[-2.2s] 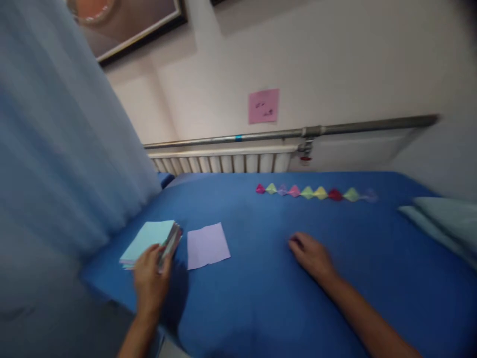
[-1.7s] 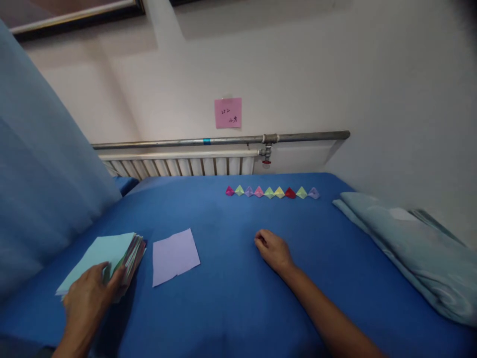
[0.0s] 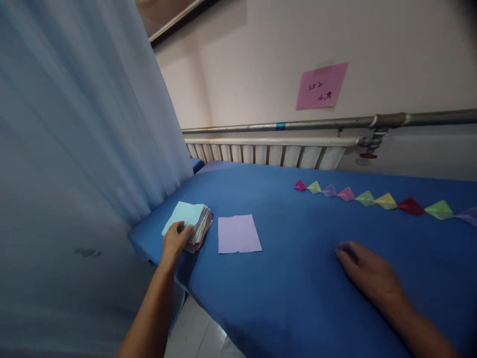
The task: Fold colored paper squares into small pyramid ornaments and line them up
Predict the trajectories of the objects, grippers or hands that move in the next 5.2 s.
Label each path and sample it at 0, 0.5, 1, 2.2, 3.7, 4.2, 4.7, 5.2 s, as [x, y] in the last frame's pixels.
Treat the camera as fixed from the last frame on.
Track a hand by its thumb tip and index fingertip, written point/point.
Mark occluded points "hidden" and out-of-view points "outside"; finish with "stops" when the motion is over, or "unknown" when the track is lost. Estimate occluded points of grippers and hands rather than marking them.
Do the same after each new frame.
light blue paper square: [183, 217] [182, 216] [181, 216] [326, 274] [308, 242] [326, 239] [321, 244] [325, 248]
left hand: [191, 224]/[185, 222] [179, 223]/[182, 223] [194, 222]/[188, 218] [298, 243]/[312, 247] [290, 230]/[302, 227] [297, 223]/[294, 213] [304, 229]/[297, 213] [310, 240]/[308, 225]
right hand: [337, 248]/[336, 252] [336, 250]/[336, 252] [337, 251]/[337, 253] [376, 287]/[349, 260] [337, 256]/[326, 251] [358, 256]/[353, 252] [356, 258]/[351, 254] [356, 259]/[352, 250]

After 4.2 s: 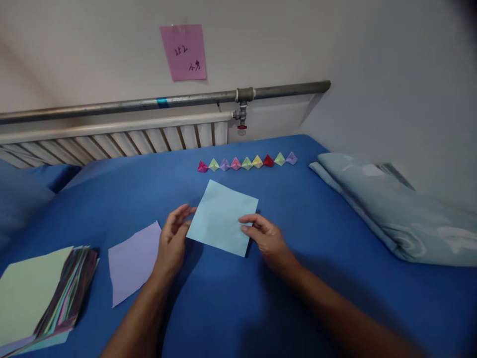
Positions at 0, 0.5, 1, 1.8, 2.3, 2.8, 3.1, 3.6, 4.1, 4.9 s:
light blue paper square: [223, 218] [220, 225] [223, 227] [228, 229] [229, 292] [231, 289] [229, 284] [228, 283] [227, 285] [228, 292]
left hand: [192, 219]/[190, 206] [199, 222]/[192, 205] [207, 231]/[205, 214] [202, 234]/[207, 233] [237, 328]/[241, 317] [235, 318]/[237, 311] [234, 306]/[230, 306] [231, 302]/[225, 306] [223, 311]/[233, 303] [228, 315]/[231, 306]
right hand: [242, 226]/[240, 222] [241, 229]/[239, 225] [242, 229]/[240, 220] [257, 236]/[249, 237] [258, 325]/[247, 329] [265, 305]/[258, 304] [263, 295]/[263, 298] [262, 290]/[263, 288] [256, 296]/[248, 284] [259, 314]/[255, 299]

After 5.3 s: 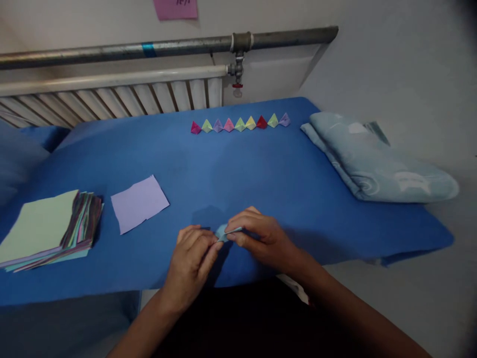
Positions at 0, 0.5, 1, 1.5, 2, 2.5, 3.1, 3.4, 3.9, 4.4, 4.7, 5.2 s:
light blue paper square: [222, 234] [230, 240] [229, 237] [227, 232] [225, 227] [224, 226] [224, 227] [224, 227] [225, 219] [216, 202] [217, 156] [221, 166]
left hand: [218, 244]/[221, 245] [208, 238]/[216, 236] [216, 250]/[225, 240] [220, 245]/[224, 239] [219, 238]/[219, 238] [218, 236]/[215, 240] [212, 249]/[227, 236] [220, 248]/[225, 240] [216, 226]/[213, 220] [209, 205]/[207, 211] [212, 161]/[209, 168] [214, 163]/[213, 171]
right hand: [229, 237]/[226, 240] [215, 218]/[219, 222] [250, 248]/[233, 239] [250, 241]/[240, 238] [247, 234]/[247, 238] [248, 234]/[250, 238] [243, 237]/[237, 228] [238, 235]/[232, 225] [240, 231]/[234, 218] [242, 216]/[239, 200] [251, 144]/[250, 149] [235, 150]/[230, 150]

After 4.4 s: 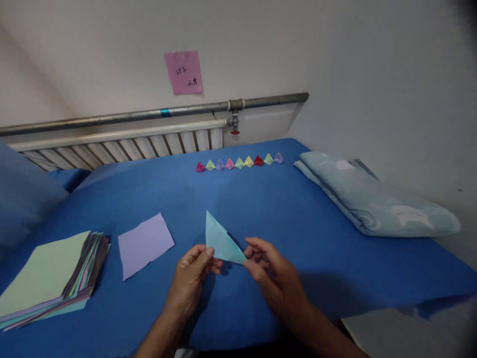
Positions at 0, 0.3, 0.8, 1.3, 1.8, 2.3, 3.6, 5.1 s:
light blue paper square: [221, 243] [221, 197] [225, 205] [233, 215] [232, 217] [231, 219] [224, 222] [223, 220]
left hand: [215, 246]/[212, 252] [216, 202]/[213, 207] [218, 203]/[217, 210] [225, 211]/[220, 219] [225, 213]/[221, 220] [225, 208]/[221, 211] [218, 216]/[216, 215] [224, 209]/[223, 211]
right hand: [247, 259]/[243, 241] [250, 187]/[249, 190] [236, 191]/[232, 190] [236, 205]/[232, 204] [225, 212]/[225, 207] [223, 211]/[224, 213] [227, 213]/[222, 212] [224, 213]/[229, 219]

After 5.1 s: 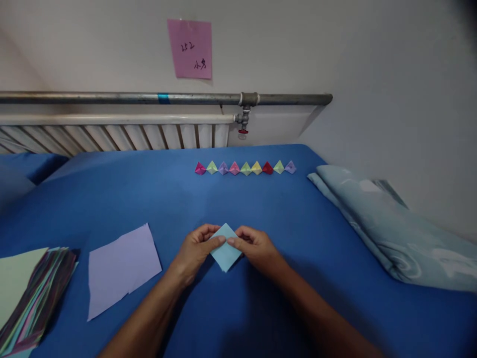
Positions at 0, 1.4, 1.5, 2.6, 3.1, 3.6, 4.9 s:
light blue paper square: [226, 248] [225, 325] [223, 326] [223, 328] [224, 325] stops
left hand: [228, 235]/[225, 234] [213, 341]/[229, 326] [213, 350]/[229, 326] [212, 338]/[218, 317] [207, 329]/[210, 324] [207, 312]/[201, 315] [205, 330]/[226, 316]
right hand: [227, 239]/[232, 245] [247, 326]/[228, 323] [243, 335]/[225, 327] [238, 331]/[230, 322] [239, 317]/[234, 318] [239, 305]/[241, 314] [245, 306]/[245, 298]

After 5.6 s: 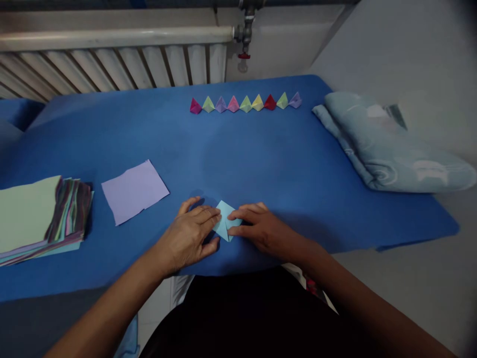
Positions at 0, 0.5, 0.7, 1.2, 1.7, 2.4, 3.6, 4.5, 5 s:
light blue paper square: [226, 221] [226, 220] [226, 220] [223, 220] [222, 220] [223, 220] [223, 222] [225, 221] [238, 203]
left hand: [218, 235]/[226, 218] [219, 230]/[223, 220] [217, 229]/[223, 220] [214, 225]/[219, 220] [211, 220]/[213, 219] [213, 214]/[210, 217] [209, 231]/[222, 221] [214, 217]/[210, 214] [238, 213]/[222, 223]
right hand: [245, 230]/[228, 235] [240, 232]/[226, 230] [233, 225]/[227, 222] [226, 222]/[223, 221] [223, 218]/[225, 219] [223, 212]/[226, 217] [223, 212]/[219, 203] [254, 213]/[244, 208] [240, 208]/[236, 209]

